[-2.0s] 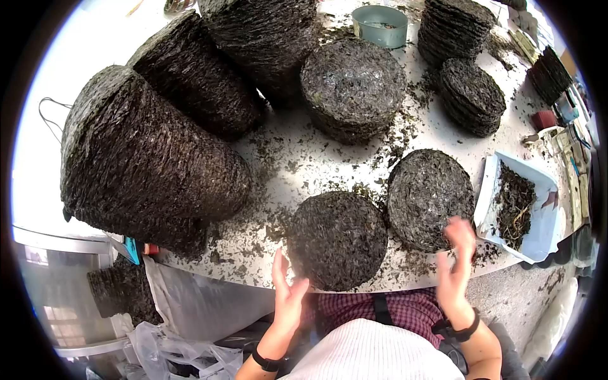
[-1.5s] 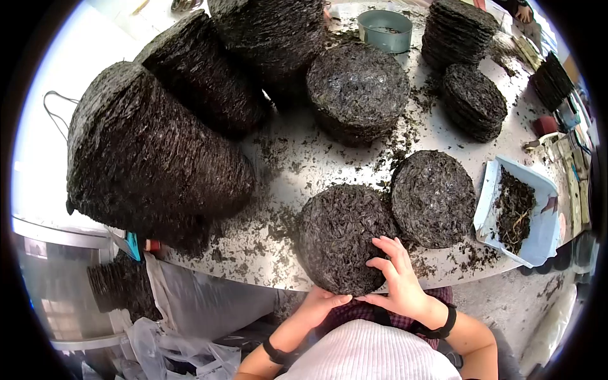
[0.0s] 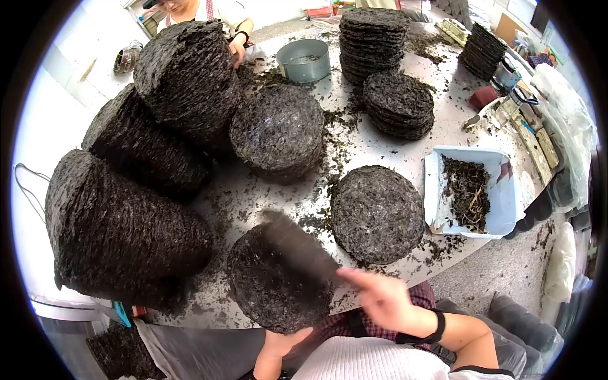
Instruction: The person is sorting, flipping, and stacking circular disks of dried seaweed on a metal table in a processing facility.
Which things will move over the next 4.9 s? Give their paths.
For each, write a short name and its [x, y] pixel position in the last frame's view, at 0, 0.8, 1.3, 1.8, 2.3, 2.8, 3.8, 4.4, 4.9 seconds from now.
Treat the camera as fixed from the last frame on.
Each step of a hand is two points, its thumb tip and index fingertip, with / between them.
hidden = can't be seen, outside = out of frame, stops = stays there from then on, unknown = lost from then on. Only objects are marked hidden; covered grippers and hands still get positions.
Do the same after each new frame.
small stack of dried seaweed disks: [277, 281] [290, 278] [287, 269] [270, 272] [290, 271] [280, 276] [323, 246] hidden hidden
left hand: [310, 331]/[294, 300] [319, 330]/[302, 299] [306, 321]/[293, 299] [288, 320]/[276, 305] [308, 328]/[284, 298] [297, 323]/[269, 295] [297, 278]/[287, 257] [358, 222]/[332, 207] [334, 215]/[331, 214]
right hand: [363, 292]/[357, 269] [326, 331]/[311, 295] [352, 296]/[344, 262] [408, 247]/[410, 222] [327, 323]/[320, 277] [421, 240]/[438, 212] [446, 230]/[452, 210] [410, 221]/[429, 186] [416, 211]/[415, 203]

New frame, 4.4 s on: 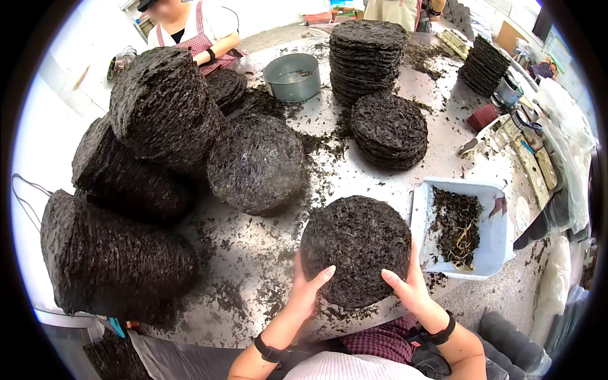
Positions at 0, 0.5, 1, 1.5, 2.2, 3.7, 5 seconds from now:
short stack of dried seaweed disks: [356, 251] [354, 250] [350, 252] [405, 94] [401, 99] stops
thick stack of dried seaweed disks: [257, 164] [257, 164] [257, 164] [257, 164] [261, 167] [208, 239] [208, 239]
left hand: [332, 270]/[310, 246] [309, 260]/[310, 251] [291, 263]/[309, 255] [302, 283]/[295, 267] [246, 244]/[236, 230] [272, 356]/[256, 325] [245, 362]/[256, 319]
right hand: [386, 271]/[412, 231] [394, 259]/[397, 244] [390, 260]/[390, 249] [440, 112]/[423, 109] [276, 222]/[263, 190] [374, 288]/[388, 264] [311, 365]/[305, 345]

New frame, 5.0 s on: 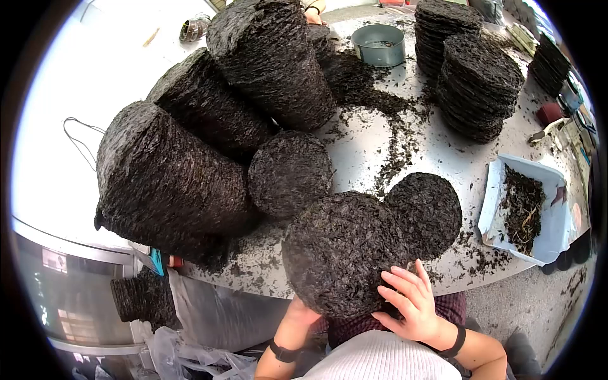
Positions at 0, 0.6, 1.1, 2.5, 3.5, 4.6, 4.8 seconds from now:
small stack of dried seaweed disks: [344, 255] [342, 253] [323, 244] [328, 250] [335, 248] [332, 251] [341, 248]
left hand: [306, 301]/[326, 260] [325, 301]/[331, 262] [320, 302]/[319, 262] [316, 305]/[318, 264] [334, 305]/[330, 263] [344, 310]/[337, 265] [350, 304]/[334, 259]
right hand: [374, 317]/[380, 287] [360, 318]/[360, 288] [431, 269]/[429, 249] [454, 247]/[469, 228] [406, 287]/[418, 251] [365, 304]/[363, 282] [372, 299]/[369, 279]

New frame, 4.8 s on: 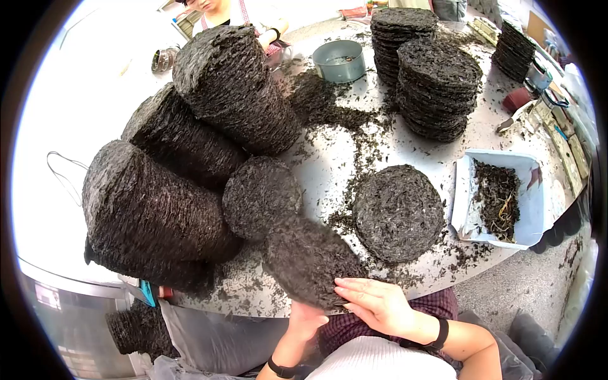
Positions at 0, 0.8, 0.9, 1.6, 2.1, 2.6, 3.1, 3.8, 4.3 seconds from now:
thick stack of dried seaweed disks: [262, 198] [262, 198] [262, 198] [262, 198] [262, 198] [293, 214] [312, 234] [318, 227] [322, 237]
small stack of dried seaweed disks: [313, 263] [384, 220] [384, 220] hidden hidden hidden hidden hidden hidden
short stack of dried seaweed disks: [398, 214] [398, 214] [395, 213] [394, 198] [445, 42] [448, 48] stops
dried seaweed disk: hidden hidden hidden hidden hidden hidden [358, 194] [407, 203] [407, 203]
left hand: [330, 315]/[309, 274] [344, 241]/[320, 224] [348, 232]/[324, 219] [341, 228]/[332, 214] [260, 235]/[231, 236] [287, 245]/[270, 243] [283, 268]/[274, 260] [273, 254]/[293, 243] [318, 283]/[311, 257]
right hand: [348, 307]/[341, 289] [444, 236]/[452, 220] [443, 227]/[453, 212] [435, 189]/[446, 178] [477, 45]/[484, 62] [370, 242]/[362, 209] [404, 235]/[397, 215] [334, 285]/[336, 245] [369, 272]/[367, 247]

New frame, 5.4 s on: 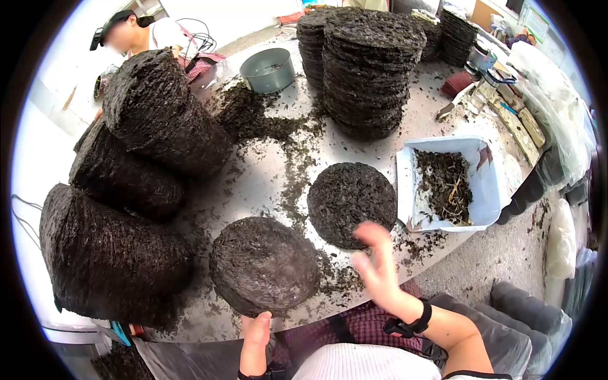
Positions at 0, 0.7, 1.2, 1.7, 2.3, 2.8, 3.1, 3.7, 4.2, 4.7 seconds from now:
left hand: [271, 313]/[256, 287] [287, 311]/[275, 291] [278, 313]/[269, 295] [291, 306]/[279, 289] [281, 311]/[270, 286] [293, 310]/[275, 288] [285, 312]/[268, 290] [277, 314]/[268, 288] [285, 318]/[269, 291] [299, 315]/[280, 292]
right hand: [351, 261]/[365, 231] [302, 314]/[299, 285] [384, 224]/[395, 203] [312, 305]/[302, 283] [337, 265]/[326, 253] [304, 297]/[291, 273] [382, 221]/[374, 217] [310, 303]/[296, 281] [393, 221]/[411, 199] [306, 307]/[296, 288]

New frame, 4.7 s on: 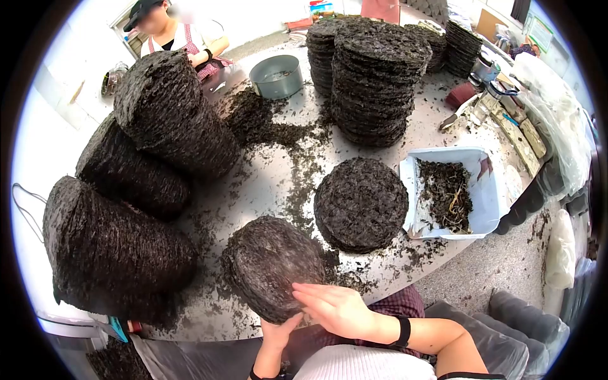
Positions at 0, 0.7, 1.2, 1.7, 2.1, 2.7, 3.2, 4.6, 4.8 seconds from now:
thick stack of dried seaweed disks: [275, 269] [276, 272] [264, 277] [267, 277] [262, 280] [261, 273] [286, 251] [269, 255] [255, 260]
left hand: [302, 316]/[284, 293] [297, 322]/[281, 293] [283, 324]/[265, 297] [303, 321]/[283, 298] [293, 329]/[266, 306] [282, 308]/[268, 295] [306, 292]/[287, 276] [294, 292]/[275, 272] [297, 295]/[278, 279]
right hand: [309, 307]/[300, 289] [310, 318]/[302, 289] [362, 263]/[355, 247] [300, 323]/[290, 290] [392, 237]/[389, 222] [347, 294]/[344, 282] [391, 206]/[401, 187] [271, 312]/[267, 278] [264, 317]/[255, 292]

